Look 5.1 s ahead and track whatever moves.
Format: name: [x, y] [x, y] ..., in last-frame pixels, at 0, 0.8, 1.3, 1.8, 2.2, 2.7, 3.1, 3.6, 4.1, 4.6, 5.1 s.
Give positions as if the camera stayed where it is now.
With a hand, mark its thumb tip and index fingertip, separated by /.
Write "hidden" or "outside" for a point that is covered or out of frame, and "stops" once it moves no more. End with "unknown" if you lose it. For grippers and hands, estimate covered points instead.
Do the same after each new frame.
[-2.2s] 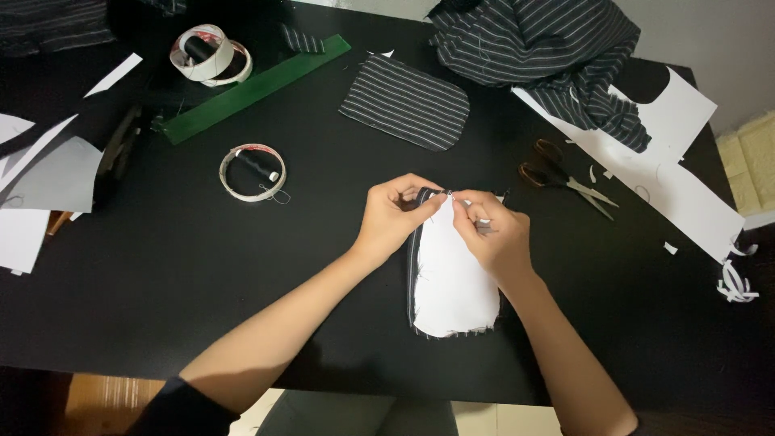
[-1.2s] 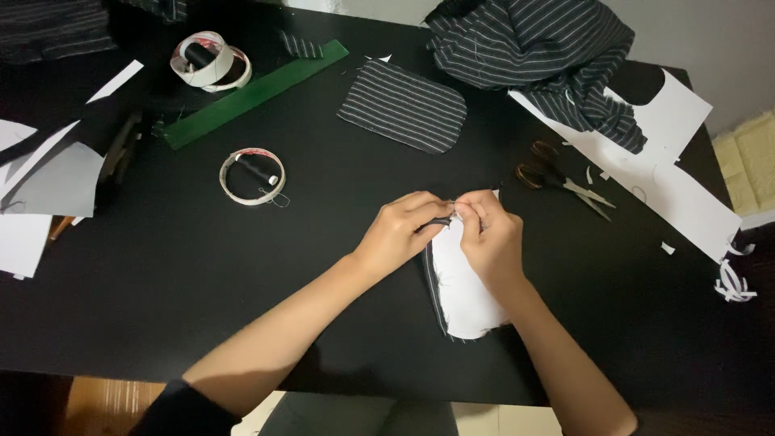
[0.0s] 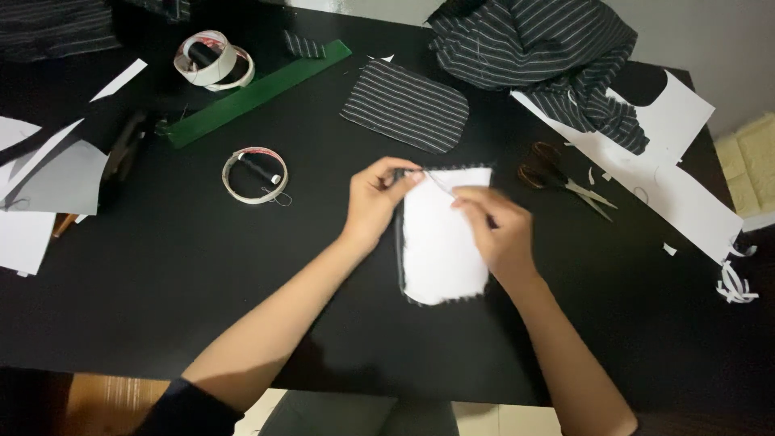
striped fabric piece with white lining: [444, 235] [432, 272] [433, 272] [431, 270] [432, 275] [430, 275] [430, 275] [423, 280] [418, 282] [423, 282] [429, 268]
sewing needle with black thread: [452, 197] [454, 207] hidden hidden hidden [454, 210] [453, 213] [455, 220] [450, 223] [457, 223] [450, 204]
left hand: [417, 178]/[416, 167] [452, 213]/[453, 201] [452, 209]/[454, 204] [440, 203]/[445, 201] [449, 213]/[453, 209] [447, 213]/[454, 209] [448, 214]/[454, 210] [448, 219]/[454, 216] [448, 224]/[453, 221] [450, 227]/[449, 228] [445, 205]/[440, 215]
right hand: [460, 196]/[453, 200] [460, 210]/[454, 204] [610, 172]/[601, 172] [720, 226]/[711, 247] [579, 160]/[582, 153] [464, 202]/[463, 205] [463, 205]/[463, 209] [460, 214]/[464, 219] [451, 221]/[456, 223] [458, 217]/[459, 223] [454, 209]/[452, 202]

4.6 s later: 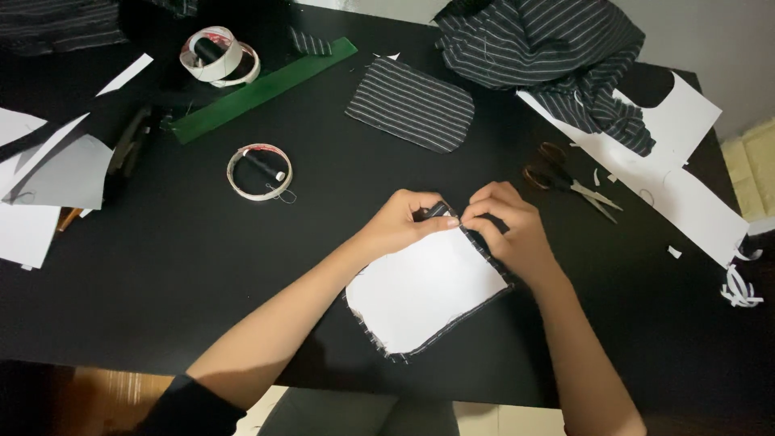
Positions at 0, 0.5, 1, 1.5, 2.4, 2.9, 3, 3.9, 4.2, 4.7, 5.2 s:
striped fabric piece with white lining: [426, 281] [433, 267] [436, 261] [429, 229] [452, 245] [459, 258] [459, 258] [459, 261] [458, 266] [466, 258] [465, 251]
sewing needle with black thread: [461, 222] [454, 203] [449, 217] hidden hidden [454, 199] [456, 198] [456, 200] [457, 202] [457, 200] hidden
left hand: [454, 226]/[453, 227] [450, 204]/[445, 214] [428, 189]/[422, 196] [400, 164]/[386, 185] [431, 186]/[434, 178] [443, 196]/[445, 186] [444, 196]/[445, 185] [445, 200]/[459, 199] [445, 209]/[458, 208] [447, 201]/[453, 196] [442, 191]/[449, 188]
right hand: [462, 216]/[464, 222] [459, 208]/[457, 201] [448, 228]/[453, 229] [618, 161]/[615, 155] [560, 168]/[562, 158] [457, 206]/[456, 200] [462, 206]/[457, 198] [466, 207]/[456, 203] [466, 208]/[458, 208] [464, 205]/[465, 225] [530, 192]/[499, 191]

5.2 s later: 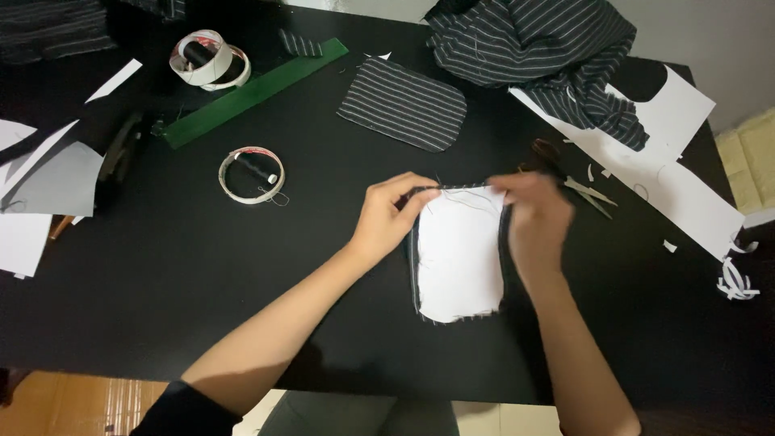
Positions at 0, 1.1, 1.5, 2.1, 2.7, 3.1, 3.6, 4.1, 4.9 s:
striped fabric piece with white lining: [459, 252] [436, 269] [433, 268] [430, 275] [429, 275] [428, 275] [427, 277] [422, 284] [429, 286]
sewing needle with black thread: hidden hidden hidden [464, 201] [457, 211] [457, 212] [455, 214] [452, 223] [460, 219]
left hand: [435, 192]/[441, 189] [437, 197]/[442, 192] [435, 195]/[440, 194] [446, 208]/[455, 204] [448, 209]/[455, 207] [447, 210]/[455, 208] [448, 211]/[455, 209] [449, 220]/[453, 220] [454, 226]/[450, 228]
right hand: [522, 191]/[492, 191] [667, 170]/[671, 196] [743, 227]/[747, 232] [472, 200]/[470, 197] [463, 203]/[468, 201] [462, 203]/[465, 202] [461, 206]/[463, 205] [458, 218]/[461, 219] [463, 210]/[460, 217]

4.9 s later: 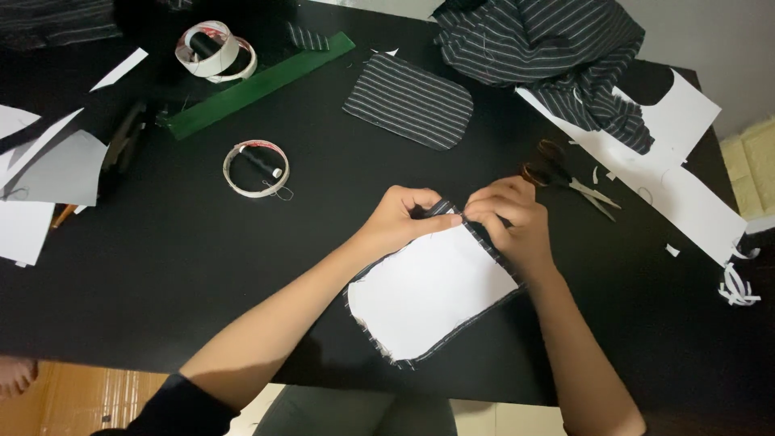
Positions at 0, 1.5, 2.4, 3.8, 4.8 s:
striped fabric piece with white lining: [431, 283] [426, 224] [446, 262] [459, 263] [444, 244]
sewing needle with black thread: [464, 217] hidden [455, 198] [453, 197] hidden
left hand: [459, 224]/[454, 226] [397, 160]/[397, 166] [441, 194]/[441, 186] [442, 199]/[449, 194] [426, 180]/[427, 173]
right hand: [467, 208]/[464, 215] [719, 208]/[716, 221] [458, 206]/[458, 203] [461, 200]/[455, 206] [519, 178]/[494, 181]

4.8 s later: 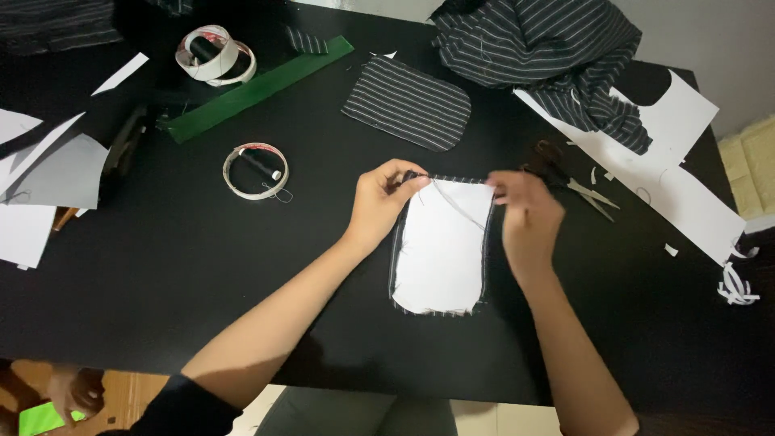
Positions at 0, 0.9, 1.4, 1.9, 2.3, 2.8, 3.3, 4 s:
striped fabric piece with white lining: [442, 245] [424, 275] [427, 266] [426, 276] [426, 275] [425, 275] [423, 278] [423, 282]
left hand: [424, 181]/[424, 175] [443, 204]/[451, 205] [438, 193]/[443, 195] [447, 211]/[453, 209] [448, 209]/[454, 210] [449, 210]/[455, 213] [448, 212]/[454, 216] [455, 223]/[454, 226]
right hand: [515, 179]/[491, 182] [642, 178]/[647, 182] [721, 222]/[720, 230] [506, 177]/[512, 173] [470, 202]/[470, 200] [468, 202]/[466, 206] [461, 208]/[462, 214] [464, 208]/[462, 216]

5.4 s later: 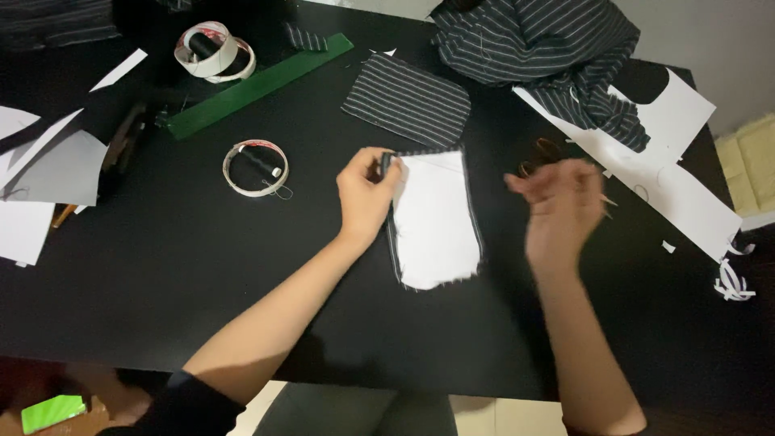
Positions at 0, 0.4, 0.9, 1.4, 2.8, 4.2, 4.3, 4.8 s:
striped fabric piece with white lining: [434, 218] [427, 217] [450, 248] [450, 253] [452, 252] [428, 267] [431, 263] [424, 248]
left hand: [395, 162]/[393, 162] [386, 163]/[379, 172] [434, 187]/[431, 175] [441, 191]/[440, 182] [437, 194]/[439, 187] [448, 193]/[450, 187] [442, 187]/[443, 185] [419, 171]/[418, 180]
right hand: [564, 159]/[556, 166] [700, 176]/[698, 182] [460, 201]/[463, 192] [458, 204]/[452, 197] [452, 203]/[449, 209] [456, 191]/[452, 190] [497, 173]/[485, 175] [676, 202]/[691, 217]

